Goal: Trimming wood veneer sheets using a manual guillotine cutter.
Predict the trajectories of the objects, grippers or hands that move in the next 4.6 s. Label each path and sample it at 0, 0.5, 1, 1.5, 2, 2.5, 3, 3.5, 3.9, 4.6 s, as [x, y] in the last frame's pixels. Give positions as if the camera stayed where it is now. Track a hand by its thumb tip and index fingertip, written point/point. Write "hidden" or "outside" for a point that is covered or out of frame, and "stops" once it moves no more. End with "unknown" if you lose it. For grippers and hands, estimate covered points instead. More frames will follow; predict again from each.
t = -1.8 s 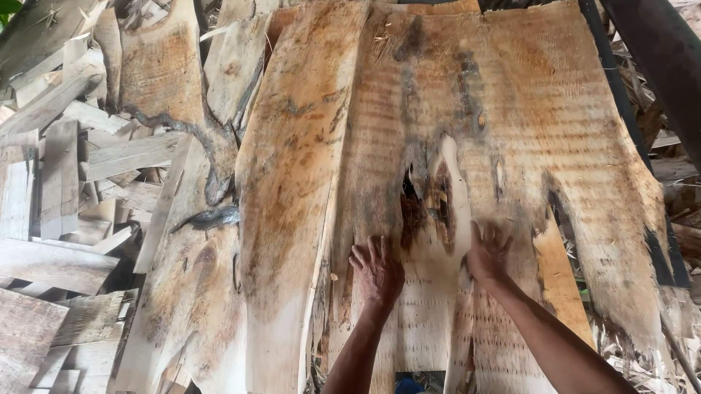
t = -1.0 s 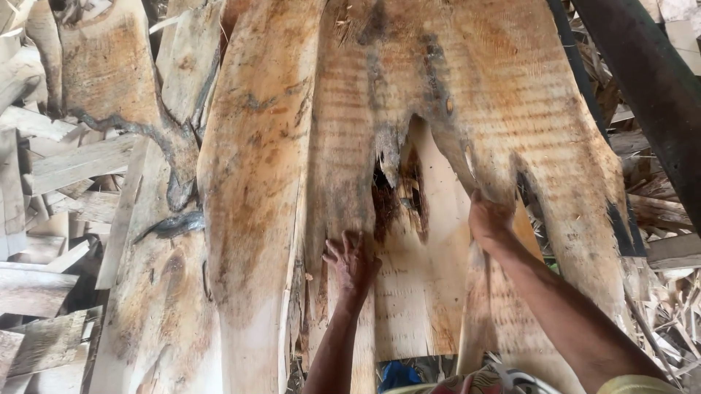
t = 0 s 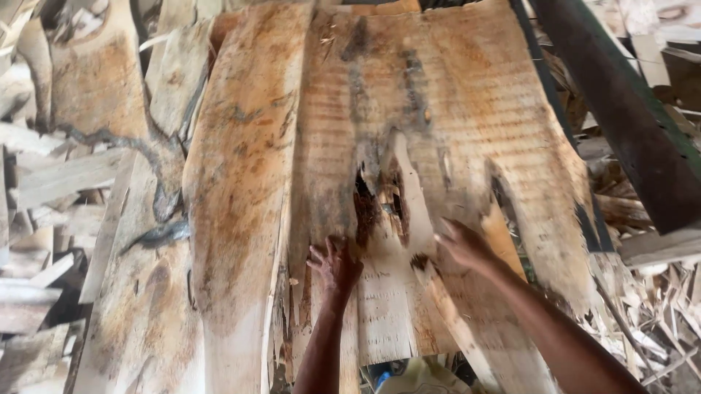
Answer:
large split veneer sheet: [383, 159] [407, 171] [443, 183] [435, 175] [425, 168] [402, 174] [395, 172] [398, 182] [405, 171] [485, 175]
green guillotine blade arm with black handle: [622, 109] [622, 109] [622, 109] [622, 109] [622, 109] [622, 109] [635, 154] [632, 149] [631, 147] outside
left hand: [353, 258]/[346, 233] [472, 302]/[443, 277] [455, 291]/[429, 283] [461, 247]/[437, 249] [466, 252]/[458, 250] [462, 243]/[449, 240] [458, 234]/[442, 226] [459, 240]/[451, 235] [482, 236]/[474, 230] [548, 266]/[536, 255]
right hand: [438, 235]/[441, 216] [569, 296]/[576, 294] [602, 283]/[590, 275] [612, 310]/[620, 301] [609, 350]/[605, 330] [590, 319]/[582, 308] outside/[691, 315] [697, 302]/[680, 274] [692, 330]/[686, 307] outside

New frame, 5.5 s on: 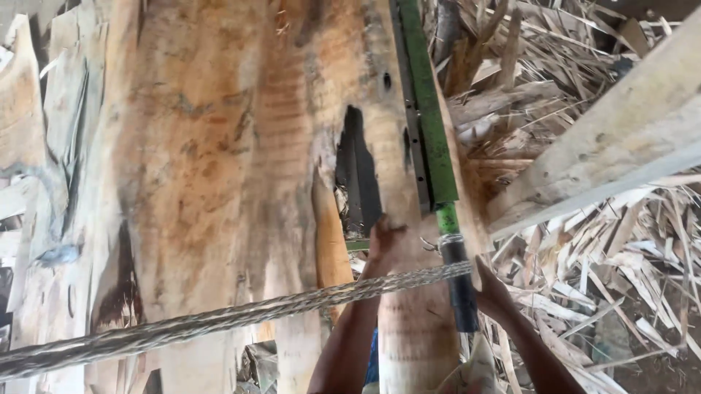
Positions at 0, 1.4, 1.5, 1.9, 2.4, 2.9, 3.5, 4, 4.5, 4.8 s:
large split veneer sheet: [307, 137] [317, 145] [314, 144] [310, 143] [297, 153] [308, 135] [323, 148] [327, 146] [305, 144] [314, 151]
green guillotine blade arm with black handle: [425, 115] [425, 115] [425, 115] [425, 115] [382, 133] [381, 132] [371, 141] [382, 128] [355, 108] [355, 107]
left hand: [406, 222]/[397, 215] [303, 326]/[303, 326] [311, 330]/[300, 329] [348, 333]/[354, 329] [345, 321]/[344, 301] [353, 308]/[357, 298] [360, 304]/[369, 304] [356, 305]/[362, 294] [342, 308]/[344, 295] [306, 289]/[298, 274]
right hand: [457, 278]/[481, 250] [382, 356]/[404, 315] [383, 341]/[405, 297] [414, 321]/[443, 280] [418, 303]/[440, 243] [429, 292]/[453, 252] [422, 284]/[445, 259] [430, 278]/[448, 254] [456, 246]/[461, 242] [411, 282]/[417, 267]

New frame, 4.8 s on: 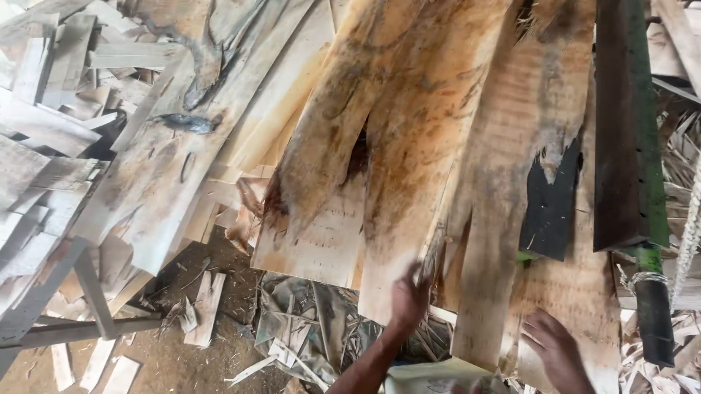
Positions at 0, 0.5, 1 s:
large split veneer sheet: [498, 159] [478, 159] [487, 156]
left hand: [429, 278]/[421, 261] [371, 262]/[349, 251] [383, 252]/[387, 250]
right hand: [536, 321]/[537, 311] [472, 280]/[494, 252] [507, 277]/[524, 253]

